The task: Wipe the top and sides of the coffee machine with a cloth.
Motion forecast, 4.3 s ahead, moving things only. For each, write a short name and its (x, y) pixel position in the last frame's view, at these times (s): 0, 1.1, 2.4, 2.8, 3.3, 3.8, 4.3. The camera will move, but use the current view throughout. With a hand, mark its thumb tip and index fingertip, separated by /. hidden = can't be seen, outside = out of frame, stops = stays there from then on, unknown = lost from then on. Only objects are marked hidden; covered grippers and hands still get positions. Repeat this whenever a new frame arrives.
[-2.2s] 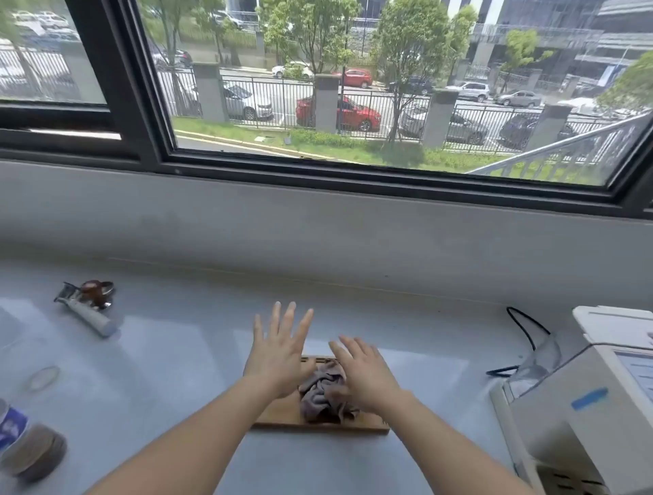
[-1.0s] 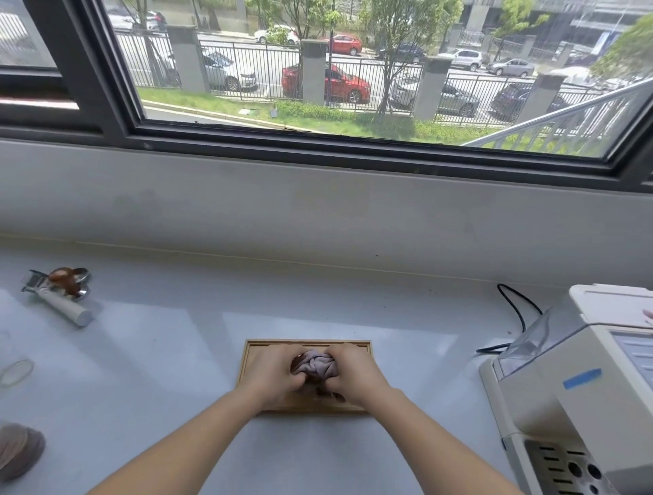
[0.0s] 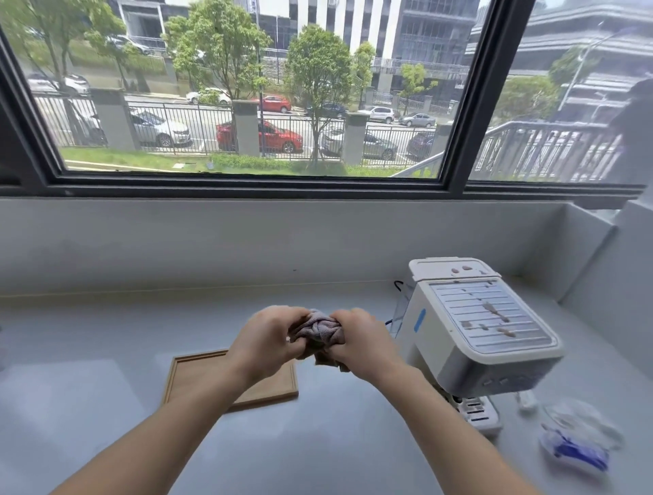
grey-brown cloth: (318, 333) (497, 329) (527, 319) (545, 288) (499, 307) (510, 305) (492, 300)
left hand: (300, 342)/(316, 321) (477, 338)/(481, 321) (507, 355)/(498, 350) (503, 351)/(499, 349) (500, 349)/(496, 348) (498, 342)/(490, 348) (491, 346)/(495, 337)
right hand: (332, 344)/(335, 331) (512, 345)/(492, 302) (523, 321)/(513, 301) (533, 262)/(535, 260) (491, 316)/(480, 304) (503, 310)/(492, 298) (485, 300)/(476, 294)

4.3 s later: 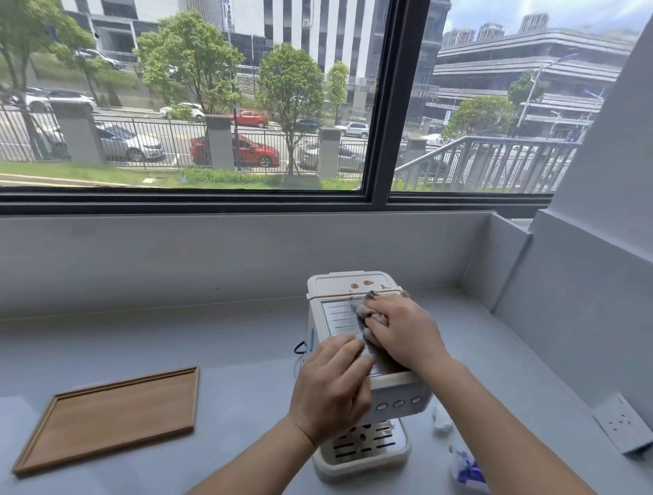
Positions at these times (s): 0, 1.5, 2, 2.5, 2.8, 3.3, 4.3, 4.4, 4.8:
grey-brown cloth: (373, 316) (354, 325) (370, 329) (353, 324) (383, 339) (375, 340) (333, 281) (325, 282) (357, 282)
left hand: (361, 369)/(368, 358) (358, 373)/(366, 353) (358, 383)/(360, 341) (360, 390)/(351, 332) (379, 358)/(391, 311) (370, 342)/(378, 317) (346, 281)/(341, 273) (335, 280)/(329, 273) (363, 285)/(360, 272)
right hand: (370, 317)/(364, 311) (352, 332)/(341, 321) (367, 333)/(354, 319) (347, 336)/(348, 295) (381, 353)/(400, 312) (388, 357)/(397, 314) (391, 350)/(390, 330) stops

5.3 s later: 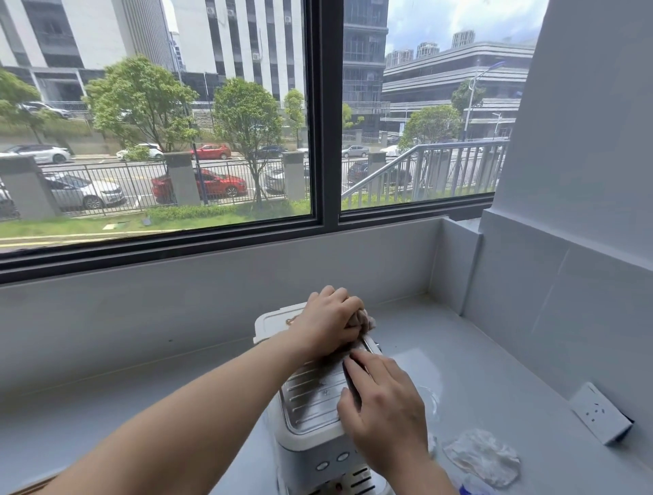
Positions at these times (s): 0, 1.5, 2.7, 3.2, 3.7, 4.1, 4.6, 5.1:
grey-brown cloth: (353, 320) (304, 331) (304, 316) (274, 338) (342, 309) (333, 309) (351, 300) (301, 285)
left hand: (357, 325)/(358, 307) (298, 338)/(308, 316) (301, 412)/(303, 384) (290, 415)/(301, 390) stops
right hand: (349, 394)/(347, 366) (350, 385)/(347, 362) (300, 328)/(292, 316) (281, 341)/(260, 343) (345, 310)/(338, 312) (332, 316)/(320, 307) (340, 291)/(338, 282) (289, 280)/(288, 266)

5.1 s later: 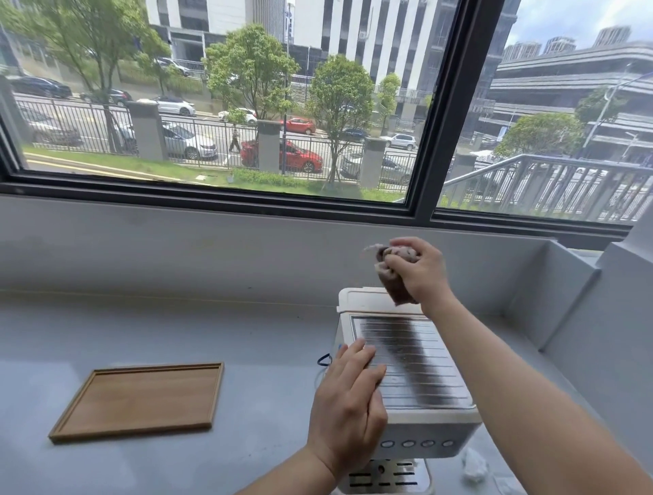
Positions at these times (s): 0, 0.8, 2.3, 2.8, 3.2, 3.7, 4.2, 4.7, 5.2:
grey-brown cloth: (396, 269) (359, 284) (355, 293) (402, 277) (357, 293) (383, 283) (413, 325) (413, 319) (429, 343)
left hand: (370, 386)/(383, 371) (369, 387)/(383, 370) (368, 385)/(381, 368) (369, 386)/(382, 369) (368, 386)/(382, 369) (370, 388)/(382, 371) (370, 389)/(378, 353) (392, 403)/(357, 326) (392, 409)/(358, 329)
right hand: (385, 261)/(387, 248) (351, 287)/(355, 278) (346, 291)/(345, 287) (396, 288)/(392, 272) (352, 301)/(345, 290) (378, 285)/(375, 281) (411, 329)/(404, 317) (414, 323)/(407, 315) (430, 353)/(417, 336)

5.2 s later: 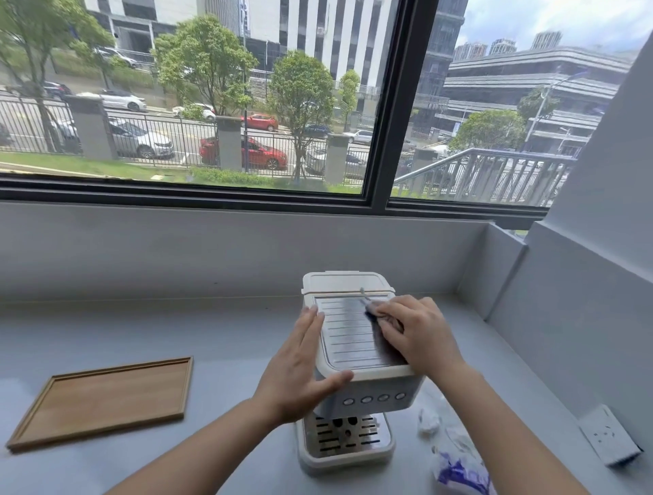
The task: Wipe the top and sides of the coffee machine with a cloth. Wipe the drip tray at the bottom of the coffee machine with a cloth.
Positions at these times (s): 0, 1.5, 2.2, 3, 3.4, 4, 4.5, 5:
grey-brown cloth: (382, 314) (420, 443) (391, 421) (353, 436) (351, 428) (345, 424) (319, 426) (326, 421)
left hand: (350, 371)/(319, 307) (284, 420)/(272, 375) (331, 471)/(298, 434) (326, 472)/(298, 435) (325, 473)/(299, 435) (317, 474)/(299, 435) stops
right hand: (383, 322)/(372, 309) (414, 431)/(403, 423) (382, 422)/(385, 410) (355, 450)/(348, 426) (356, 450)/(349, 421) (348, 428)/(340, 412) (319, 436)/(315, 414) (331, 427)/(324, 417)

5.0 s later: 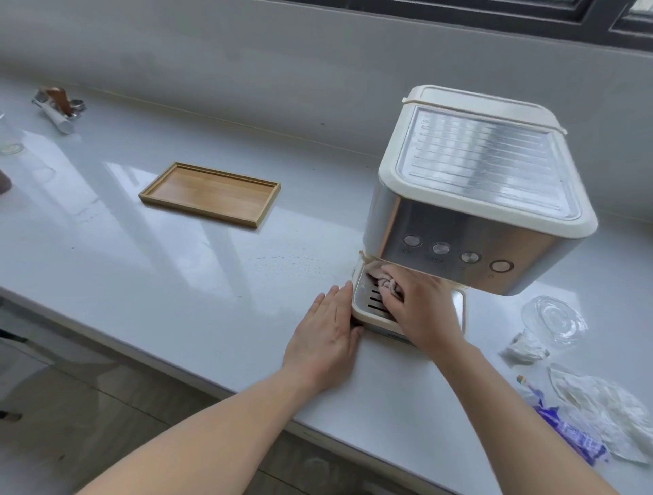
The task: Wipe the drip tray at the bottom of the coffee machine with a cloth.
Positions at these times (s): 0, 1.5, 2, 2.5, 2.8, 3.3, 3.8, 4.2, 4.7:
grey-brown cloth: (385, 280) (428, 300) (444, 315) (409, 294) (376, 284) (358, 300) (368, 291) (443, 308) (382, 307)
left hand: (359, 323)/(348, 281) (363, 323)/(348, 278) (364, 323)/(349, 278) (364, 325)/(348, 279) (363, 322)/(347, 278) (362, 322)/(351, 295) (360, 322)/(349, 282) stops
right hand: (388, 287)/(384, 276) (427, 304)/(423, 286) (442, 288)/(469, 287) (403, 306)/(418, 283) (379, 291)/(369, 274) (358, 310)/(352, 298) (372, 301)/(366, 280) (448, 310)/(435, 288) (388, 318)/(382, 301)

